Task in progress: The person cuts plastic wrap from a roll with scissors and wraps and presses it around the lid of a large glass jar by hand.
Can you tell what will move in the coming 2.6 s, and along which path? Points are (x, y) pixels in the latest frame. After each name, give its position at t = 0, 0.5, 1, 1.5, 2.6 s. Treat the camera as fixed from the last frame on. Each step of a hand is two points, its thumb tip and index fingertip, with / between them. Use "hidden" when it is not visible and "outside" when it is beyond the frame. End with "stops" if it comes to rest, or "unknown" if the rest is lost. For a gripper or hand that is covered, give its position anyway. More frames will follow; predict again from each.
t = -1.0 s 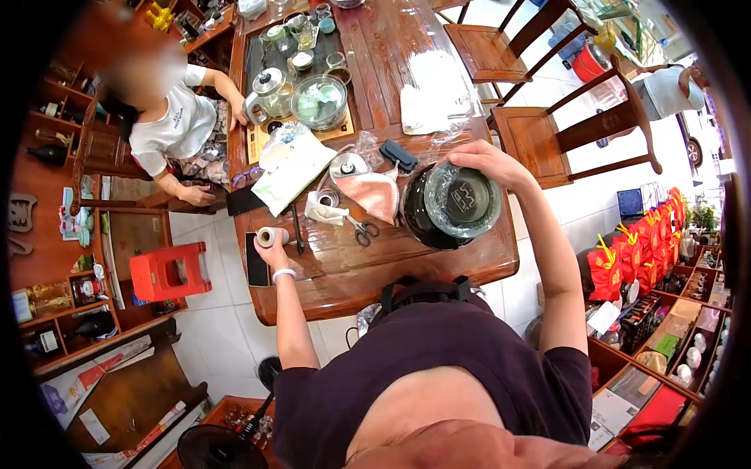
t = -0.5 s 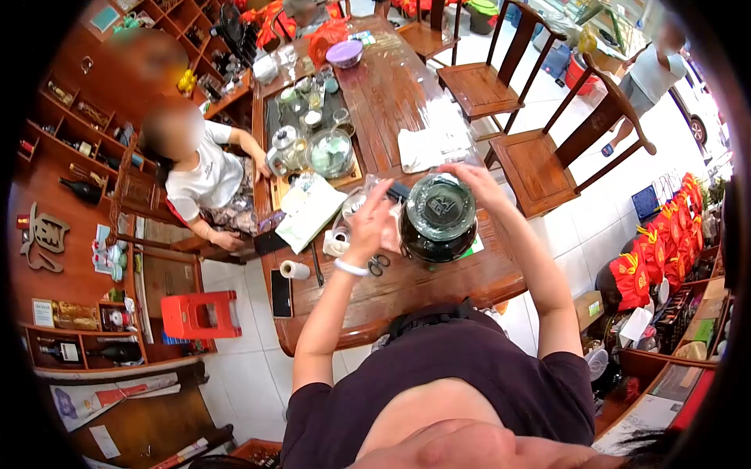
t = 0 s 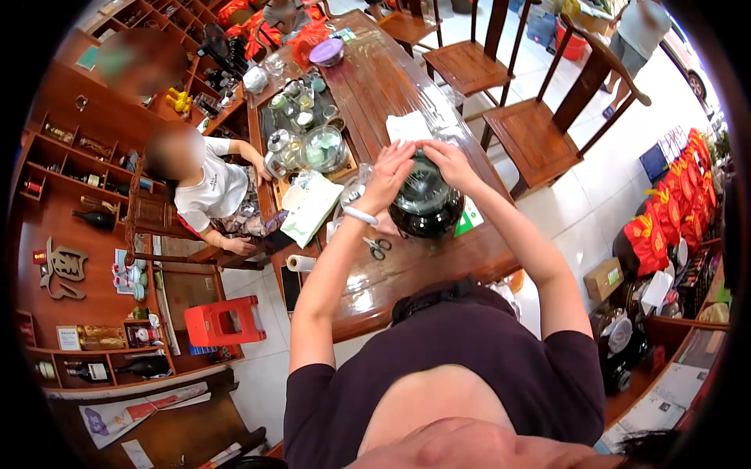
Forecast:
left hand: (413, 167)/(413, 147) (430, 184)/(415, 148) (388, 188)/(392, 177) (427, 209)/(410, 188) (402, 219)/(385, 221)
right hand: (426, 148)/(417, 145) (460, 136)/(426, 142) (457, 151)/(432, 152) (518, 183)/(506, 185) (629, 262)/(625, 265)

